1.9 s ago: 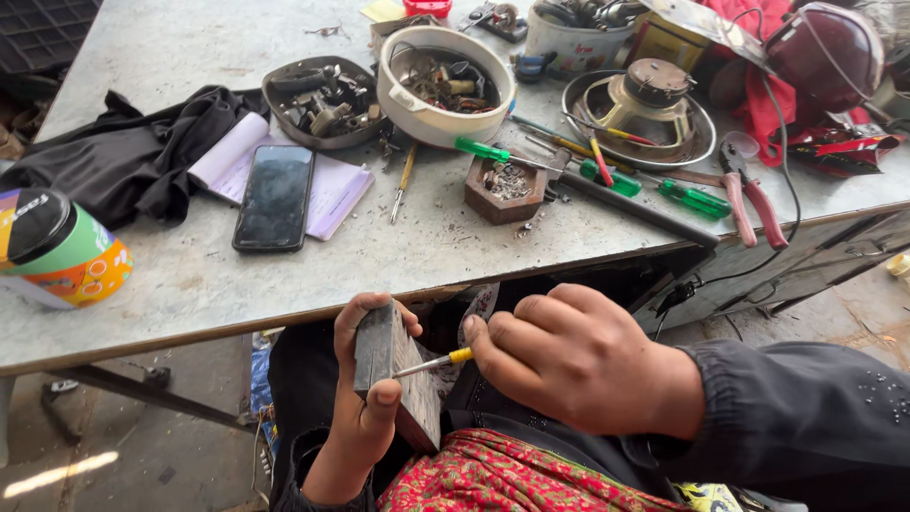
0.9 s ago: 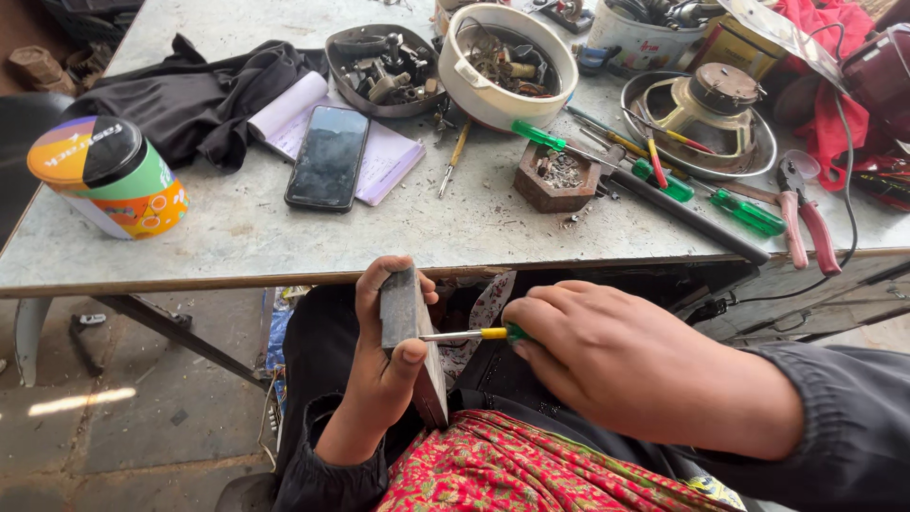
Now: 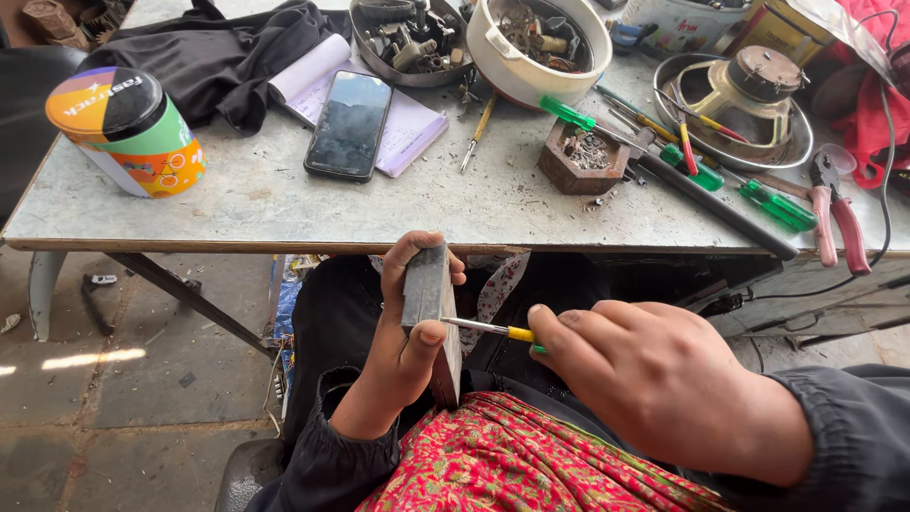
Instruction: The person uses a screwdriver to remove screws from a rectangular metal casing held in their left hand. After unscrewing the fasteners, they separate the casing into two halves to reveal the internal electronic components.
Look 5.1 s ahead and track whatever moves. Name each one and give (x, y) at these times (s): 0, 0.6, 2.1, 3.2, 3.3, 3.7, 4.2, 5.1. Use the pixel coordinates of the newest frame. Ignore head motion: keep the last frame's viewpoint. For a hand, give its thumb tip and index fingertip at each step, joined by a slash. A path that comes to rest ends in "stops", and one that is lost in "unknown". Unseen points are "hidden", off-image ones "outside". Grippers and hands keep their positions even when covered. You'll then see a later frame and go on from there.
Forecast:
green-handled screwdriver with yellow collar: (526, 336) (531, 344) (467, 385) (432, 363) (439, 357) (473, 342) (493, 332) (505, 315)
dark rectangular casing back cover: (444, 330) (448, 326) (419, 327) (431, 322) (434, 317) (451, 315) (457, 321) (450, 329)
dark rectangular casing half with electrical components: (418, 302) (421, 308) (406, 324) (418, 321) (421, 317) (429, 315) (436, 326) (431, 334)
left hand: (431, 337)/(429, 237) (435, 361)/(438, 247) (313, 392)/(376, 256) (344, 390)/(386, 256) (349, 388)/(389, 253) (415, 354)/(420, 242) (423, 339)/(413, 227) (409, 332)/(403, 222)
right hand: (565, 374)/(535, 313) (545, 365)/(534, 344) (507, 427)/(463, 375) (535, 437)/(471, 342) (525, 430)/(470, 333) (557, 379)/(526, 328) (538, 383)/(539, 354) (557, 366)/(529, 320)

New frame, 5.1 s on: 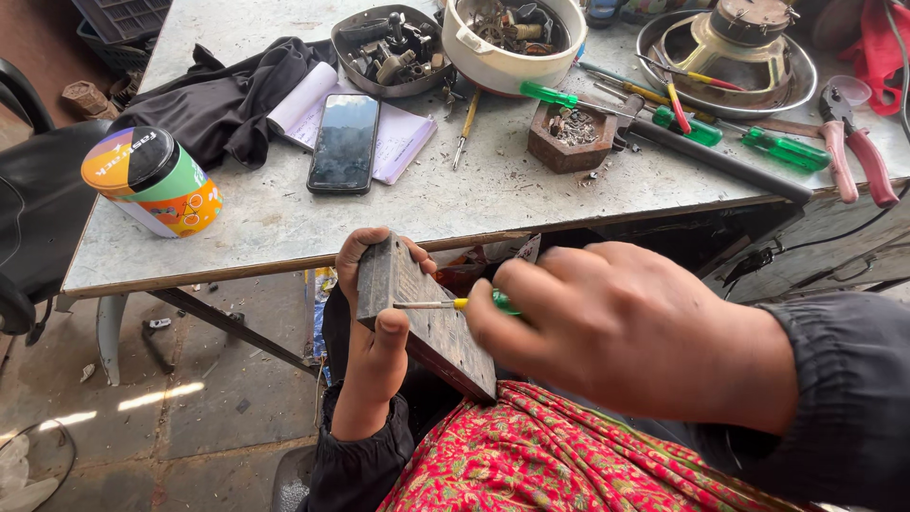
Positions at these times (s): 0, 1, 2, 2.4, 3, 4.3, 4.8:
green-handled screwdriver with yellow collar: (469, 303) (470, 313) (474, 307) (524, 298) (637, 285) (590, 323) (539, 348)
dark rectangular casing back cover: (434, 324) (434, 314) (446, 307) (441, 300) (513, 300) (429, 291) (415, 311)
dark rectangular casing half with electrical components: (417, 331) (418, 325) (429, 315) (424, 305) (493, 305) (420, 299) (412, 317)
left hand: (388, 331)/(383, 232) (363, 343)/(385, 233) (404, 339)/(401, 232) (428, 332)/(402, 231) (560, 368)/(466, 235) (433, 306)/(387, 242) (366, 328)/(394, 249)
right hand: (526, 344)/(491, 305) (517, 364)/(513, 324) (531, 328)/(481, 257) (527, 300)/(480, 269) (608, 283)/(567, 284) (569, 344)/(549, 350) (568, 366)/(522, 328)

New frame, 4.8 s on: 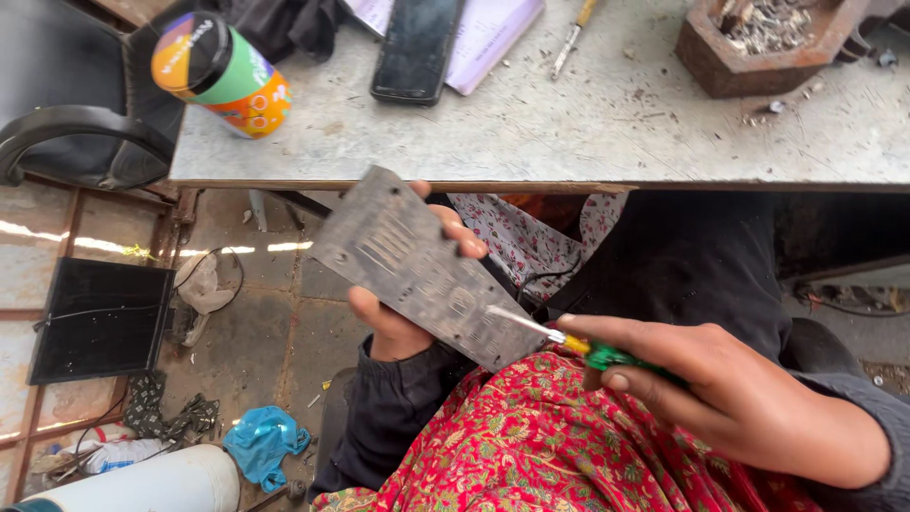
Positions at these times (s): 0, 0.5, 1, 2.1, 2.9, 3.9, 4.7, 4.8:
green-handled screwdriver with yellow collar: (583, 348) (464, 327) (493, 316) (473, 325) (457, 323) (714, 312) (681, 376) (656, 375)
dark rectangular casing back cover: (427, 277) (422, 283) (439, 292) (428, 285) (416, 278) (697, 295) (523, 279) (525, 279)
dark rectangular casing half with electrical components: (421, 284) (408, 288) (421, 298) (411, 292) (400, 286) (642, 306) (497, 264) (497, 267)
left hand: (346, 304)/(421, 184) (368, 328)/(427, 198) (401, 346)/(437, 210) (393, 344)/(425, 216) (389, 344)/(423, 210) (657, 358)/(652, 243) (528, 332)/(542, 234) (527, 337)/(542, 235)
right hand: (616, 383)/(568, 316) (511, 376)/(442, 293) (532, 342)/(494, 305) (522, 369)/(443, 315) (518, 375)/(445, 299) (700, 275)/(651, 275) (715, 422)/(653, 354) (705, 415)/(630, 343)

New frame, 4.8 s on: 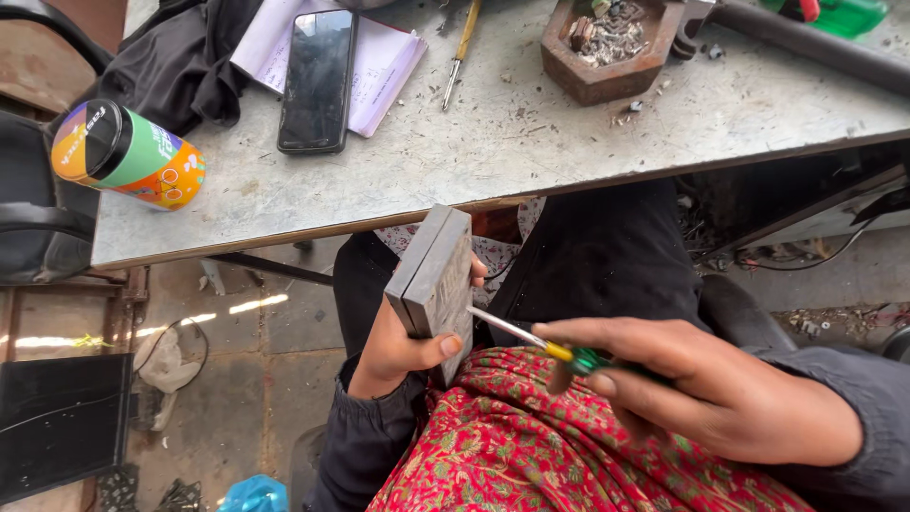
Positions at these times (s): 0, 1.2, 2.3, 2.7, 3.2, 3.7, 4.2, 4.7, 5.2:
green-handled screwdriver with yellow collar: (566, 356) (559, 331) (564, 306) (567, 308) (569, 310) (579, 295) (636, 280) (642, 277) (576, 354)
dark rectangular casing back cover: (449, 289) (462, 290) (461, 279) (465, 275) (468, 272) (471, 274) (606, 280) (599, 271) (483, 286)
dark rectangular casing half with electrical components: (421, 282) (434, 280) (436, 274) (442, 271) (448, 270) (451, 271) (561, 292) (554, 286) (458, 277)
left hand: (455, 342)/(462, 245) (476, 340)/(474, 252) (481, 328)/(450, 221) (482, 328)/(448, 221) (488, 331)/(455, 223) (492, 333)/(458, 226) (572, 346)/(551, 240) (576, 340)/(540, 247) (472, 338)/(484, 249)
right hand: (610, 383)/(541, 331) (591, 359)/(537, 304) (571, 344)/(584, 288) (581, 344)/(584, 292) (575, 345)/(585, 294) (602, 302)/(607, 274) (620, 273)/(581, 277) (624, 274)/(589, 284) (621, 381)/(584, 342)

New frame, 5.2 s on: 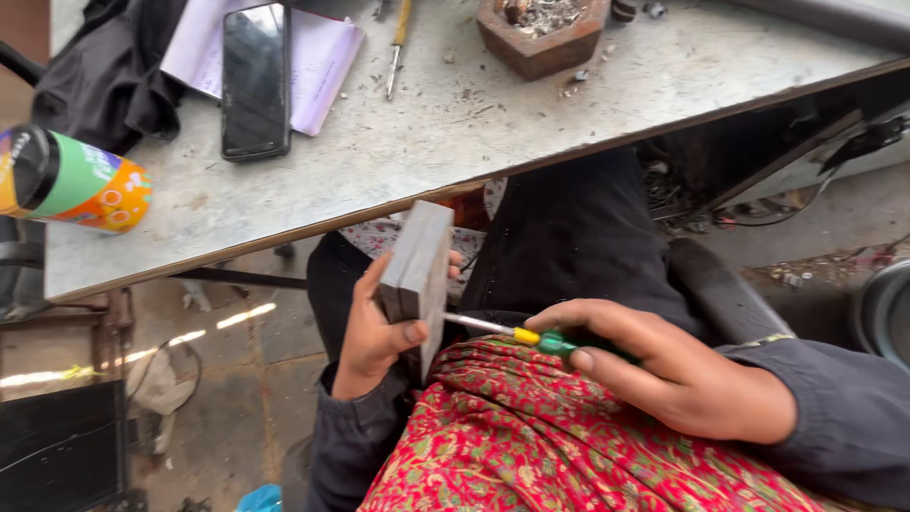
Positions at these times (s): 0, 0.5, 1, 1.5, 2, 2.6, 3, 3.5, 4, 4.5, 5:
green-handled screwdriver with yellow collar: (532, 338) (493, 318) (472, 290) (500, 278) (511, 283) (496, 297) (494, 295) (500, 291) (503, 286) (579, 233) (525, 288)
dark rectangular casing back cover: (432, 282) (406, 294) (407, 286) (416, 280) (425, 275) (422, 278) (425, 272) (427, 270) (428, 271) (498, 245) (322, 284)
dark rectangular casing half with electrical components: (405, 276) (376, 281) (376, 272) (385, 267) (399, 267) (398, 273) (401, 269) (404, 267) (405, 268) (460, 272) (310, 307)
left hand: (422, 336)/(433, 243) (384, 337)/(408, 240) (384, 324)/(408, 234) (403, 313)/(418, 231) (420, 315)/(426, 230) (420, 315)/(417, 226) (423, 315)/(419, 224) (426, 314)/(424, 227) (425, 315)/(424, 229) (502, 319)/(445, 229) (343, 331)/(316, 244)
right hand: (576, 360)/(540, 325) (539, 341)/(484, 307) (520, 347)/(466, 282) (513, 319)/(513, 248) (530, 309)/(533, 262) (528, 317)/(517, 272) (522, 312)/(521, 270) (523, 318)/(531, 268) (512, 312)/(518, 251) (562, 247)/(535, 249) (526, 297)/(510, 282)

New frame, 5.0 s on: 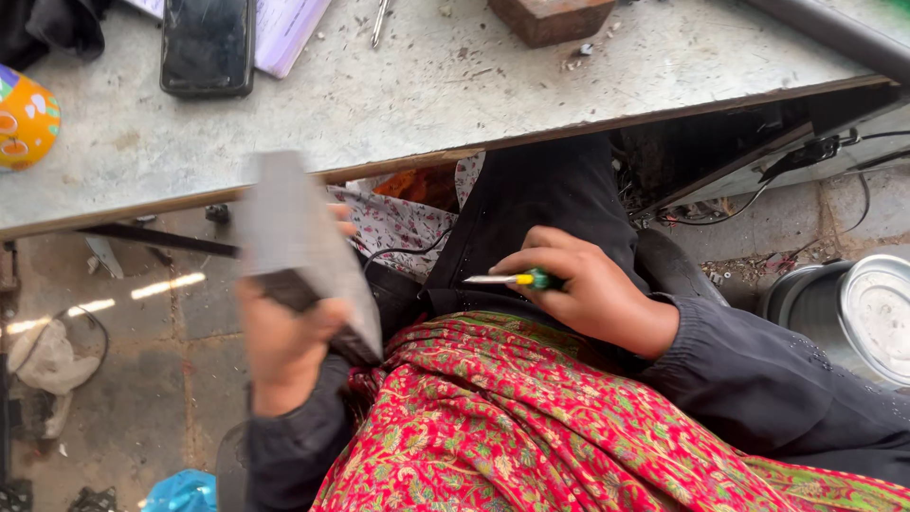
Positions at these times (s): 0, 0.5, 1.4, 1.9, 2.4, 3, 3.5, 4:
green-handled screwdriver with yellow collar: (529, 279) (453, 275) (620, 127) (653, 7) (588, 20) stops
dark rectangular casing back cover: (316, 253) (103, 349) (139, 270) (154, 238) (228, 233) (303, 182) (386, 116) (439, 88)
dark rectangular casing half with electrical components: (299, 277) (107, 370) (146, 302) (157, 269) (222, 261) (290, 247) (303, 236) (294, 233)
left hand: (342, 308)/(307, 207) (8, 459)/outside outside outside/(8, 193) (39, 272)/(105, 174) (146, 231)/(217, 128) (152, 218)/(239, 136) (137, 219)/(223, 128)
right hand: (518, 288)/(502, 271) (484, 275)/(451, 265) (606, 145)/(638, 88) (660, 52)/outside (478, 291)/(496, 146) (446, 308)/(431, 220) (554, 205)/(500, 197) (578, 167)/(498, 175)

